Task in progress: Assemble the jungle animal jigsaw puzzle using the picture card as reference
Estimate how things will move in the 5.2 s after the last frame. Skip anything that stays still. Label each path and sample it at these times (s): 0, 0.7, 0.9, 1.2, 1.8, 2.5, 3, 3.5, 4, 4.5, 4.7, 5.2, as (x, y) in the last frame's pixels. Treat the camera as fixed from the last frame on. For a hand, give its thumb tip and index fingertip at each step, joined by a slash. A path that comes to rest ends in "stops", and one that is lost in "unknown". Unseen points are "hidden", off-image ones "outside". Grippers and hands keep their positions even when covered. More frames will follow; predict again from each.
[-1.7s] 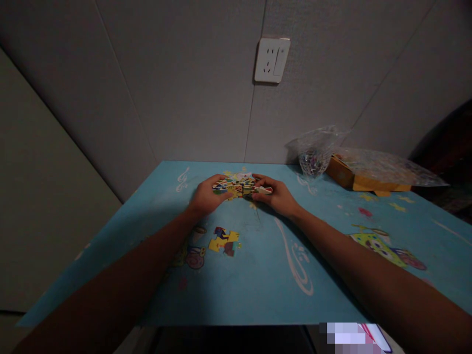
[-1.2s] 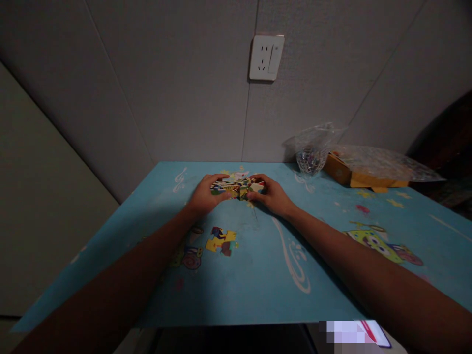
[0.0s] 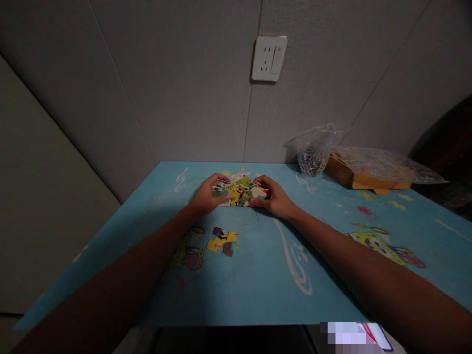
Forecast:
pile of colorful jigsaw pieces: (239, 192) (238, 189) (239, 190) (240, 189) (239, 190) (236, 189) (237, 189) (239, 188) (238, 190) (240, 187) (246, 185) (240, 196)
left hand: (230, 197)/(228, 184) (237, 202)/(234, 185) (237, 199)/(234, 185) (235, 197)/(233, 184) (235, 197)/(232, 184) (225, 188)/(222, 176) (222, 194)/(227, 177) (224, 191)/(226, 178) (229, 193)/(233, 182) (229, 189)/(232, 180) stops
right hand: (249, 203)/(254, 187) (244, 201)/(246, 184) (243, 200)/(244, 184) (250, 189)/(251, 176) (256, 179)/(256, 181) (247, 195)/(250, 183) (249, 197)/(255, 184) (252, 195)/(259, 182) (245, 200)/(246, 185) (249, 195)/(251, 180) (255, 186)/(261, 175) (249, 202)/(247, 191)

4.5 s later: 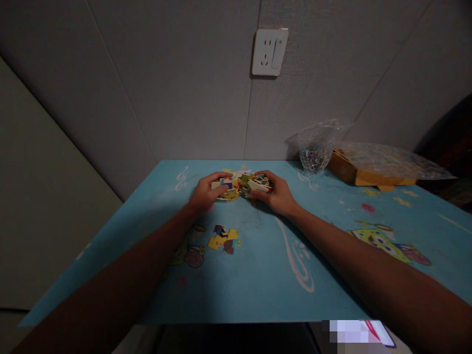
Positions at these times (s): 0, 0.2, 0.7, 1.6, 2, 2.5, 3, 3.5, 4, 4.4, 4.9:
pile of colorful jigsaw pieces: (241, 185) (247, 182) (241, 194) (250, 183) (251, 185) (245, 193) (245, 195) (241, 194) (236, 192) (239, 192) (237, 188)
left hand: (230, 187)/(233, 178) (231, 188)/(233, 177) (231, 185)/(233, 177) (225, 180)/(228, 176) (219, 179)/(222, 173) (218, 179)/(222, 173) (221, 179)/(227, 176) (221, 174)/(225, 175) (228, 172)/(234, 180) (239, 201)/(235, 177) (239, 200)/(236, 175)
right hand: (250, 192)/(252, 178) (256, 184)/(262, 173) (250, 200)/(247, 188) (265, 185)/(265, 175) (261, 196)/(264, 176) (254, 205)/(254, 187) (252, 207)/(251, 189) (243, 207)/(244, 189) (234, 203)/(238, 187) (240, 202)/(242, 179) (241, 200)/(240, 179)

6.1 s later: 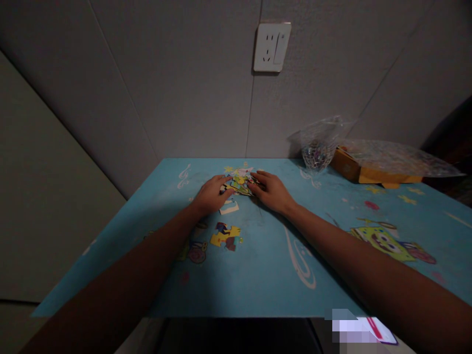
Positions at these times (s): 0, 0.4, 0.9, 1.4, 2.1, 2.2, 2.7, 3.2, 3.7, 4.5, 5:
pile of colorful jigsaw pieces: (239, 184) (239, 185) (249, 184) (249, 183) (243, 185) (243, 186) (243, 186) (243, 187) (240, 189) (243, 187) (245, 190)
small yellow and purple puzzle section: (226, 235) (226, 235) (224, 233) (235, 212) (244, 202) stops
left hand: (232, 190)/(232, 178) (237, 202)/(235, 177) (224, 188)/(226, 175) (227, 191)/(225, 177) (232, 195)/(234, 179) (233, 196)/(237, 180) (237, 198)/(239, 180) (242, 208)/(239, 182) (240, 201)/(232, 182) (230, 192)/(222, 180) (237, 198)/(241, 186)
right hand: (250, 184)/(250, 174) (244, 193)/(244, 177) (226, 243)/(220, 217) (242, 216)/(231, 207) (257, 191)/(253, 179) (254, 193)/(247, 180) (259, 194)/(250, 183) (252, 201)/(243, 186) (251, 197)/(246, 189) (253, 194)/(254, 169) (253, 194)/(250, 177)

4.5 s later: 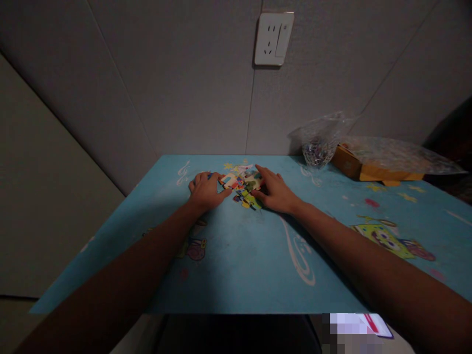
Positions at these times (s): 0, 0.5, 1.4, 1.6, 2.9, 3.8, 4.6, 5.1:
left hand: (229, 189)/(221, 177) (236, 196)/(241, 184) (224, 185)/(222, 170) (223, 182)/(219, 173) (231, 190)/(226, 181) (221, 179)/(214, 173) (230, 188)/(228, 176) (227, 185)/(226, 174)
right hand: (253, 191)/(254, 166) (252, 191)/(249, 175) (256, 187)/(250, 174) (256, 184)/(259, 175) (252, 193)/(250, 182) (260, 181)/(259, 172) (242, 196)/(242, 184) (241, 203)/(236, 192)

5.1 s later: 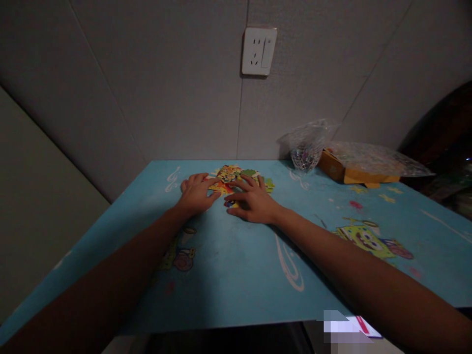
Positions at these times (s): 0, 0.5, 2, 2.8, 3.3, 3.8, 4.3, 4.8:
small yellow and purple puzzle section: (232, 203) hidden (247, 198) stops
jungle animal picture card: hidden hidden (347, 155) (341, 154) (337, 153) (351, 142) (241, 196) (255, 191)
clear bubble wrap bag: (375, 159) (375, 159) (354, 140) (364, 143) (371, 145) (420, 136) (361, 169) (361, 169)
left hand: (217, 190)/(217, 179) (209, 192)/(219, 188) (214, 196)/(224, 188) (214, 196)/(225, 189) (214, 196)/(224, 189) (214, 196)/(224, 189) (205, 161)/(218, 173) (228, 197)/(230, 192)
right hand: (231, 209)/(227, 197) (241, 201)/(229, 191) (364, 151)/(368, 151) unknown

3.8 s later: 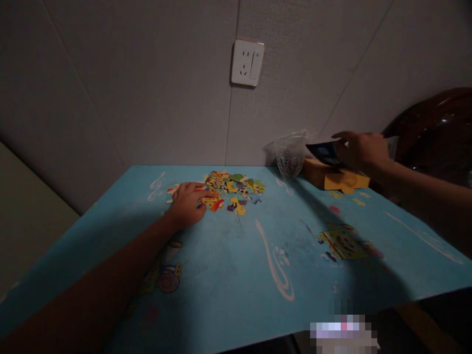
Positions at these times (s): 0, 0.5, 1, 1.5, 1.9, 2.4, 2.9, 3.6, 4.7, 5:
pile of colorful jigsaw pieces: (223, 189) (223, 189) (223, 189) (223, 189) (223, 189) (223, 189) (223, 189) (217, 190) (214, 191) (213, 190)
jungle animal picture card: (329, 152) (232, 207) (245, 200) (193, 152) (174, 156) (178, 155) stops
clear bubble wrap bag: (383, 149) (338, 178) stops
left hand: (202, 204)/(212, 197) (193, 169)/(206, 180) (218, 206)/(219, 200) (175, 173)/(175, 171) (152, 166)/(155, 164) unknown
right hand: (335, 143)/(335, 136) (269, 189)/(257, 191) (264, 188)/(269, 176) (256, 186)/(262, 170) (254, 184)/(256, 177) (255, 186)/(255, 178) (244, 190)/(247, 177) (241, 194)/(241, 189) stops

